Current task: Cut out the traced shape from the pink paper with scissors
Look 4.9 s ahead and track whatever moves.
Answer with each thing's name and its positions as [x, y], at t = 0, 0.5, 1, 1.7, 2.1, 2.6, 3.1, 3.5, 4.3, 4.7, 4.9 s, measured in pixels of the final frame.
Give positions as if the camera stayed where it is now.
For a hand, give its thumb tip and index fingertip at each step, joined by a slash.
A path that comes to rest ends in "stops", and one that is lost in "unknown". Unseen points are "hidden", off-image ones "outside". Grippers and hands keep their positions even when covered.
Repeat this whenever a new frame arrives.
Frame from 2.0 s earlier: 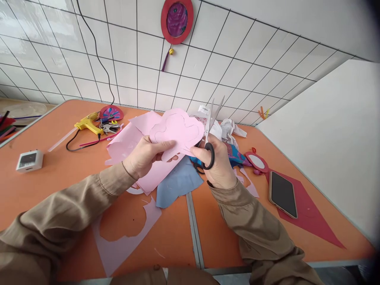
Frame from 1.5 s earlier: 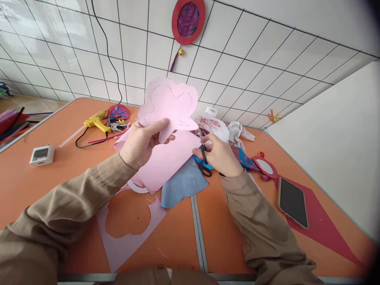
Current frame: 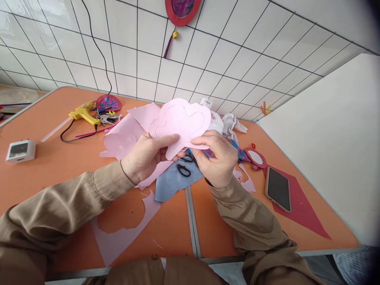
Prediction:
pink paper cutout with traced outline: [180, 125] [183, 126] [188, 130] [178, 121] [164, 155] [158, 172] [162, 192] [171, 177] [149, 170] [139, 159] [139, 160]
black-handled scissors: [180, 162] [180, 162] [180, 162] [180, 162] [183, 171] [195, 169] [188, 200] [205, 201] [175, 229] [165, 221] [165, 218]
left hand: [182, 134]/[184, 136] [178, 130]/[182, 128] [182, 134]/[181, 139] [177, 129]/[175, 126] [164, 161]/[155, 171] [157, 181]/[154, 184] [160, 200]/[160, 195] [159, 194]/[167, 191] [156, 179]/[158, 181] [145, 169]/[148, 171] [146, 169]/[152, 171]
right hand: [191, 142]/[188, 146] [193, 141]/[194, 141] [210, 128]/[204, 130] [190, 153]/[190, 154] [184, 169]/[180, 159] [200, 170]/[195, 150] [179, 194]/[180, 175] [188, 181]/[190, 167] [194, 206]/[183, 200] [187, 216]/[175, 218] [188, 216]/[175, 221]

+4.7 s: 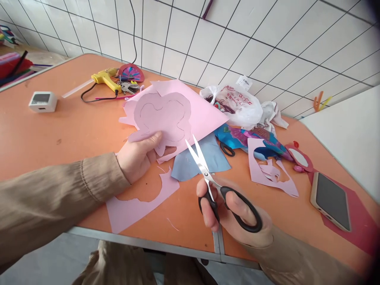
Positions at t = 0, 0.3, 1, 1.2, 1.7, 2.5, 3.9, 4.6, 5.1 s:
left hand: [169, 131]/[170, 136] [170, 130]/[176, 136] [176, 136]/[167, 151] [177, 138]/[166, 158] [177, 142]/[170, 156] [177, 143]/[180, 142] [164, 125]/[173, 126] [160, 119]/[176, 125] [162, 123]/[177, 131]
right hand: [226, 192]/[199, 195] [225, 193]/[199, 199] [225, 191]/[198, 199] [225, 191]/[197, 199] [221, 192]/[195, 198] [219, 189]/[193, 197] [216, 196]/[192, 197] [217, 197]/[192, 195] [224, 199]/[200, 201]

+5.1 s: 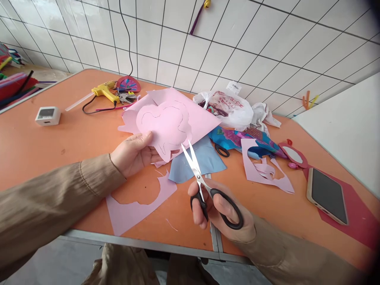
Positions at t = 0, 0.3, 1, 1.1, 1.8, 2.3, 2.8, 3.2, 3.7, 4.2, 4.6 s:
pink paper cutout with traced outline: [163, 127] [163, 127] [169, 130] [167, 128] [162, 123] [166, 127] [168, 128] [166, 129] [168, 138] [172, 143] [176, 142]
black-handled scissors: [200, 181] [200, 181] [194, 185] [195, 185] [192, 184] [197, 183] [195, 182] [195, 183] [238, 137] [211, 139] [216, 141]
left hand: [156, 130]/[172, 137] [157, 131]/[173, 138] [168, 139]/[175, 147] [166, 136]/[173, 145] [170, 143]/[169, 146] [171, 148]/[170, 149] [173, 151]/[175, 151] [163, 141]/[179, 142] [172, 144]/[175, 153] [174, 150]/[174, 158] [167, 144]/[176, 155]
right hand: [215, 196]/[195, 200] [213, 196]/[193, 199] [211, 203]/[186, 203] [212, 203]/[187, 203] [209, 201]/[185, 202] [215, 198]/[189, 199] [214, 197]/[187, 200] [213, 200]/[187, 202] [205, 160]/[215, 146] [194, 157]/[195, 142] [195, 156]/[197, 144]

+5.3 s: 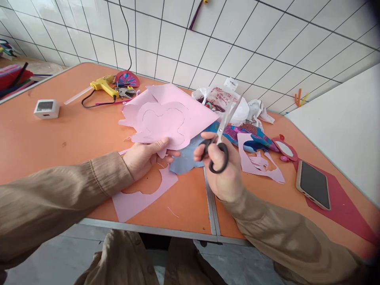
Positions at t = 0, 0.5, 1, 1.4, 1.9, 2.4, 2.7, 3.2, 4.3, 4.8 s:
pink paper cutout with traced outline: [163, 127] [158, 122] [156, 119] [157, 118] [158, 118] [159, 118] [159, 118] [163, 119] [155, 121] [157, 121]
black-handled scissors: [220, 135] [193, 169] [189, 170] stops
left hand: [176, 138]/[176, 142] [170, 136]/[171, 135] [169, 134]/[168, 131] [172, 133]/[171, 134] [171, 134]/[169, 133] [171, 131]/[170, 134] [170, 131]/[170, 134] [170, 132]/[173, 137] [171, 132]/[169, 137] [169, 138]/[169, 139]
right hand: [205, 145]/[202, 140] [206, 178]/[185, 187] [201, 177]/[185, 189] [200, 177]/[181, 187] [200, 177]/[181, 186] [200, 179]/[181, 186] [198, 177]/[181, 187] [198, 178]/[180, 187] [197, 177]/[181, 185] [193, 177]/[177, 181]

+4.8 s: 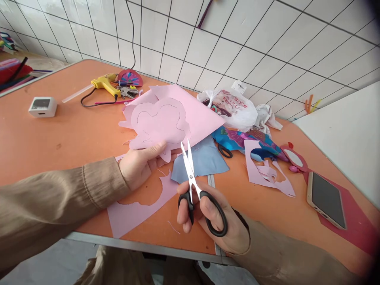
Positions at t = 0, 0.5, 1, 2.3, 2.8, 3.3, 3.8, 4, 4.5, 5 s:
pink paper cutout with traced outline: [160, 126] [167, 126] [173, 121] [162, 135] [160, 133] [159, 131] [162, 133] [162, 134] stops
left hand: [173, 145]/[172, 146] [163, 128]/[182, 136] [137, 110]/[185, 137] [161, 130]/[182, 134] [154, 129]/[171, 134] [154, 130]/[168, 137] [156, 135]/[168, 143] [157, 136]/[171, 139] [162, 144]/[177, 143] [166, 144]/[174, 144]
right hand: [200, 193]/[179, 194] [203, 196]/[183, 194] [202, 206]/[184, 198] [200, 200]/[180, 194] [196, 204]/[178, 197] [193, 204]/[176, 199] [193, 200]/[179, 198] stops

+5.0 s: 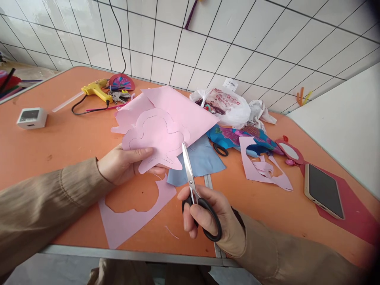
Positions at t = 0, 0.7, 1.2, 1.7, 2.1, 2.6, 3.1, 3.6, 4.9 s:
left hand: [157, 149]/[166, 148] [164, 153]/[167, 153] [160, 152]/[162, 155] [164, 152]/[170, 146] [163, 151]/[171, 146] [160, 152]/[173, 144] [158, 154]/[164, 155] [159, 156]/[165, 154] unknown
right hand: [187, 203]/[179, 201] [183, 204]/[179, 201] [185, 205]/[180, 202] [205, 210]/[187, 207] [204, 207]/[188, 206] [205, 207]/[186, 204] [198, 210]/[181, 201] [193, 203]/[179, 200] [189, 203]/[177, 199]

